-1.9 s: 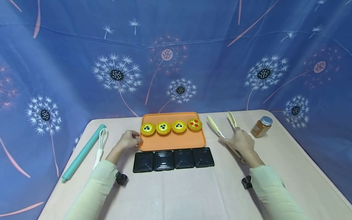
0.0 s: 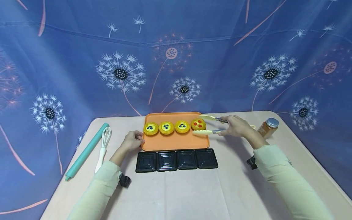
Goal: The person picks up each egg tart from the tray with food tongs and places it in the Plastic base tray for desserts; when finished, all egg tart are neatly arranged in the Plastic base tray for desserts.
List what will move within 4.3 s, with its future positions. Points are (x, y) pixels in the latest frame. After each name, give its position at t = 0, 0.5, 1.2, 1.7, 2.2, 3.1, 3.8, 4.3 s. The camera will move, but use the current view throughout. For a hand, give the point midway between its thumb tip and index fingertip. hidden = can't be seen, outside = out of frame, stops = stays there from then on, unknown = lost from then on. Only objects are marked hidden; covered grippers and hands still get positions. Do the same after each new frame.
food tongs with pale yellow tips: (223, 126) (224, 123) (235, 133) (238, 150) (238, 155) (236, 146) (210, 126) (205, 127)
egg tart with red strawberries: (199, 125) (199, 123) (204, 132) (206, 149) (207, 156) stops
right hand: (224, 126) (225, 124) (235, 134) (239, 151) (240, 156) (236, 146) (212, 127) (207, 128)

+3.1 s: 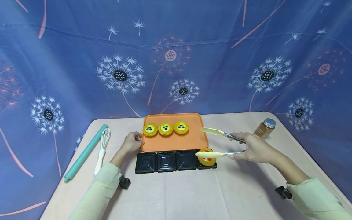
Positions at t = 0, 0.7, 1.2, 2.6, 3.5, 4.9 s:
food tongs with pale yellow tips: (235, 146) (209, 127) (204, 128) (214, 141) (214, 153) (201, 133)
egg tart with blueberries: (181, 128) (181, 128) (181, 128) (185, 142) (187, 156) (186, 158)
right hand: (235, 146) (211, 127) (206, 129) (215, 142) (216, 155) (203, 133)

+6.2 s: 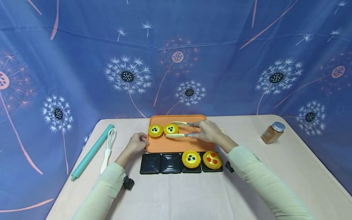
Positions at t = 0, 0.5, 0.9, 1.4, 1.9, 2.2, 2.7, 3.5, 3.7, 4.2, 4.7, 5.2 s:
food tongs with pale yellow tips: (191, 130) (194, 128) (196, 133) (198, 146) (197, 153) (197, 153) (196, 151) (181, 129) (178, 130) (175, 130) (176, 127) (179, 133)
egg tart with blueberries: (171, 130) (172, 128) (171, 134) (171, 150) (170, 159) stops
right hand: (194, 131) (196, 129) (197, 134) (199, 149) (196, 156) (197, 157) (198, 153) (182, 130) (180, 130) (177, 131) (176, 129) (180, 135)

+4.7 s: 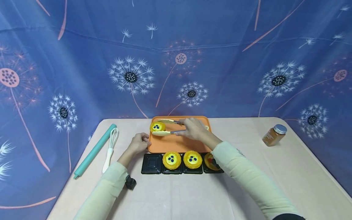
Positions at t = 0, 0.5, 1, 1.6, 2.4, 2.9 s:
food tongs with pale yellow tips: (178, 128) (181, 134) (179, 149) (176, 155) (206, 143) (240, 138)
egg tart with blueberries: (158, 128) (157, 135) (153, 152) (151, 160) stops
right hand: (178, 129) (182, 136) (181, 151) (176, 157) (211, 144) (244, 141)

